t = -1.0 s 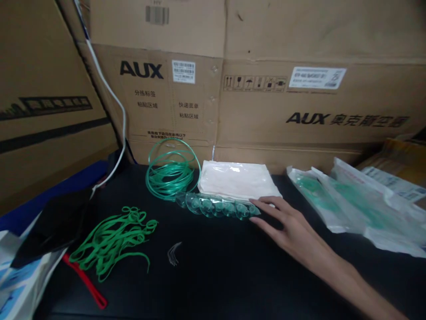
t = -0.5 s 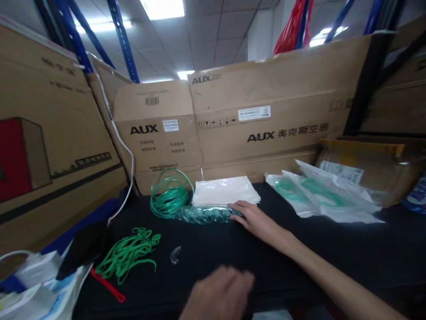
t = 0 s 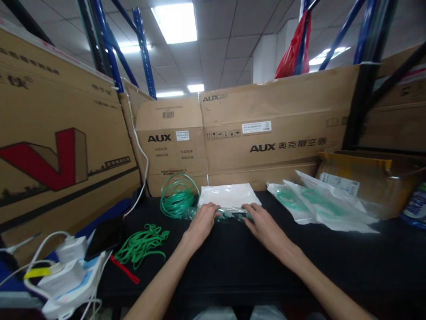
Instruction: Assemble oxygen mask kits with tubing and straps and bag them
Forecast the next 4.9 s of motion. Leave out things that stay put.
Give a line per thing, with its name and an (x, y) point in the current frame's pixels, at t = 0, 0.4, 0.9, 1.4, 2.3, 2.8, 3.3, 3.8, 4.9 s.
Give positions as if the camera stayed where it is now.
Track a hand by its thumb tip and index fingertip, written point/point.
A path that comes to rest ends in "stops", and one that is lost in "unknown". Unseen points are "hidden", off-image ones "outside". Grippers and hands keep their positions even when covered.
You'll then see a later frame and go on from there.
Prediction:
clear green oxygen mask: (244, 214) (237, 241) (238, 243) (237, 242) (237, 243) (235, 245) (236, 249) (236, 250) (235, 237)
small metal nose clip: hidden hidden hidden hidden (212, 250) (218, 247) (225, 243) (227, 245) (225, 232)
left hand: (222, 214)/(223, 210) (189, 238)/(188, 239) (186, 241)/(189, 245) (195, 236)/(198, 240) (206, 245)/(210, 238) (215, 242)/(218, 247) (225, 251)/(227, 240) (228, 252)/(228, 240) (223, 234)/(223, 237)
right hand: (244, 217)/(237, 211) (245, 244)/(235, 233) (245, 249)/(235, 235) (244, 250)/(235, 233) (242, 249)/(235, 233) (238, 250)/(231, 234) (235, 255)/(226, 242) (237, 258)/(225, 242) (239, 238)/(237, 232)

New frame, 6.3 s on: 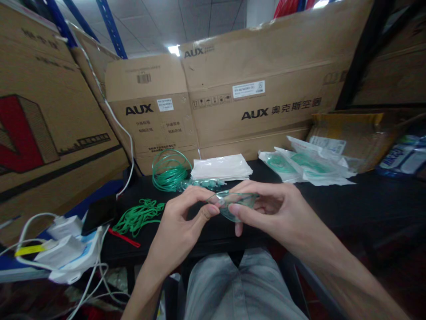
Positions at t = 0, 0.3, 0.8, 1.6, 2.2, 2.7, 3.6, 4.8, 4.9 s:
clear green oxygen mask: (234, 204) (235, 206) (232, 204) (229, 224) (226, 235) (227, 209) (231, 204) (248, 197) (247, 197)
green elastic strap: hidden hidden hidden hidden hidden hidden (139, 186) (213, 208) (212, 208)
left hand: (219, 205)/(220, 212) (219, 208)/(220, 214) (217, 215)/(220, 216) (225, 234)/(226, 241) (228, 237)/(220, 246) (201, 210)/(202, 204) (136, 185)/(139, 186) (200, 216)/(217, 218) (196, 223)/(211, 226)
right hand: (225, 211)/(222, 209) (226, 214)/(221, 213) (221, 224)/(224, 214) (226, 255)/(235, 238) (222, 250)/(235, 251) (217, 206)/(223, 202) (225, 208)/(224, 199) (245, 196)/(238, 192) (244, 195)/(238, 192)

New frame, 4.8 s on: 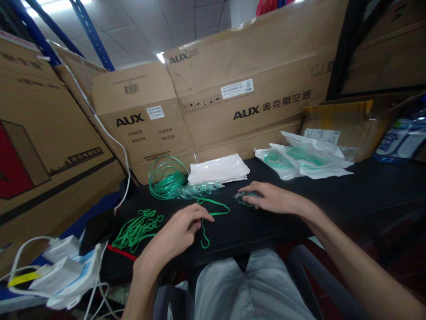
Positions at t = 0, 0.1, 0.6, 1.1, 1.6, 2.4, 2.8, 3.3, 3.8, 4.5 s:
clear green oxygen mask: (246, 198) (246, 198) (244, 200) (244, 201) (225, 207) (213, 200) (213, 198) (213, 196) (212, 197) (212, 201)
green elastic strap: (211, 213) (211, 214) (212, 214) (215, 213) (206, 206) (212, 218) (212, 211) (214, 211) (214, 213) (214, 220)
left hand: (198, 223)/(215, 224) (195, 232)/(210, 233) (212, 252)/(209, 249) (222, 246)/(218, 244) (219, 231)/(219, 231) (202, 202)/(202, 202) (204, 202)/(207, 199) (205, 201)/(203, 198) (205, 202)/(203, 199) (212, 208)/(210, 198)
right hand: (243, 198)/(237, 193) (242, 197)/(236, 193) (240, 198)/(236, 195) (240, 200)/(235, 197) (224, 203)/(220, 207) (217, 193)/(214, 199) (213, 196)/(209, 195) (215, 196)/(211, 191) (213, 199)/(211, 190) (213, 199)/(212, 190)

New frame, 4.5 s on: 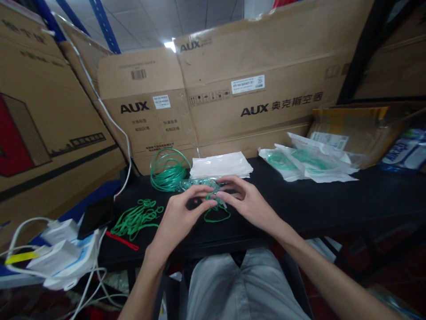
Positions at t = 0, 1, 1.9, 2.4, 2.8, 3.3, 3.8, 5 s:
clear green oxygen mask: (216, 196) (215, 202) (201, 201) (219, 197) (224, 196) stops
green elastic strap: (216, 214) (216, 213) (209, 212) (213, 222) (214, 222) (219, 224) (226, 222) (223, 220)
left hand: (216, 203)/(214, 192) (214, 205)/(216, 197) (203, 203)/(206, 195) (217, 203)/(217, 195) (201, 197)/(205, 199) (207, 213)/(206, 215) (207, 211)/(207, 216) (212, 199)/(212, 197)
right hand: (218, 194)/(216, 184) (223, 196)/(218, 202) (237, 188)/(231, 194) (219, 193)/(216, 188) (221, 203)/(219, 187) (222, 203)/(219, 189) (224, 198)/(221, 188) (227, 201)/(220, 192)

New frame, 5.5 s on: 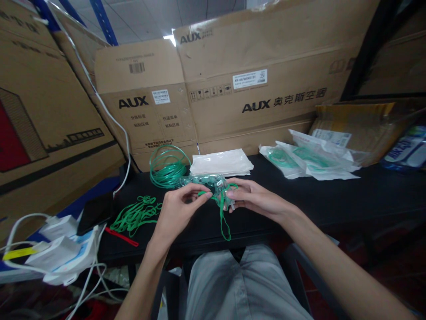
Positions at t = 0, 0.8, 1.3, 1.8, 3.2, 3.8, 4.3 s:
clear green oxygen mask: (225, 194) (225, 194) (225, 193) (224, 194) (221, 208) (211, 203) (204, 204)
green elastic strap: (223, 216) (220, 216) (219, 216) (217, 218) (216, 207) (212, 197) (212, 193)
left hand: (210, 194)/(209, 194) (209, 194)/(209, 194) (207, 197)/(211, 196) (212, 197)/(212, 196) (218, 200)/(223, 194) (212, 201)/(215, 193) (206, 201)/(208, 194)
right hand: (228, 197)/(221, 189) (226, 197)/(222, 189) (223, 204)/(224, 187) (222, 213)/(225, 186) (223, 192)/(222, 198) (230, 187)/(228, 195) (241, 179)/(238, 184)

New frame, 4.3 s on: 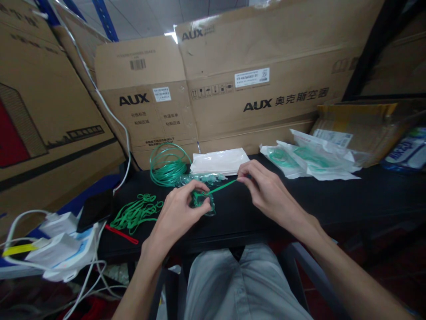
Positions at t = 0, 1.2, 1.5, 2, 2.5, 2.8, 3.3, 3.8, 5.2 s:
clear green oxygen mask: (204, 203) (216, 190) (220, 182) (236, 177) (238, 180) (238, 179) (241, 177) (241, 179) (186, 148)
green elastic strap: (213, 191) (212, 182) (214, 190) (219, 190) (225, 196) (226, 193) (228, 192) (227, 193) (183, 163)
green oxygen tubing: hidden hidden hidden hidden hidden (168, 157) (159, 152) (151, 129) hidden
left hand: (207, 200)/(208, 192) (216, 188)/(212, 193) (211, 186)/(209, 191) (209, 207)/(212, 208) (179, 177)/(181, 179) (162, 154)/(156, 146) (153, 138)/(147, 136) (140, 99)/(129, 100) unknown
right hand: (242, 178)/(239, 183) (213, 194)/(211, 190) (221, 191)/(219, 180) (236, 184)/(233, 173) (236, 181)/(235, 180) (235, 179)/(233, 177) (234, 179)/(233, 176) (235, 179)/(234, 178) (175, 150)/(175, 154)

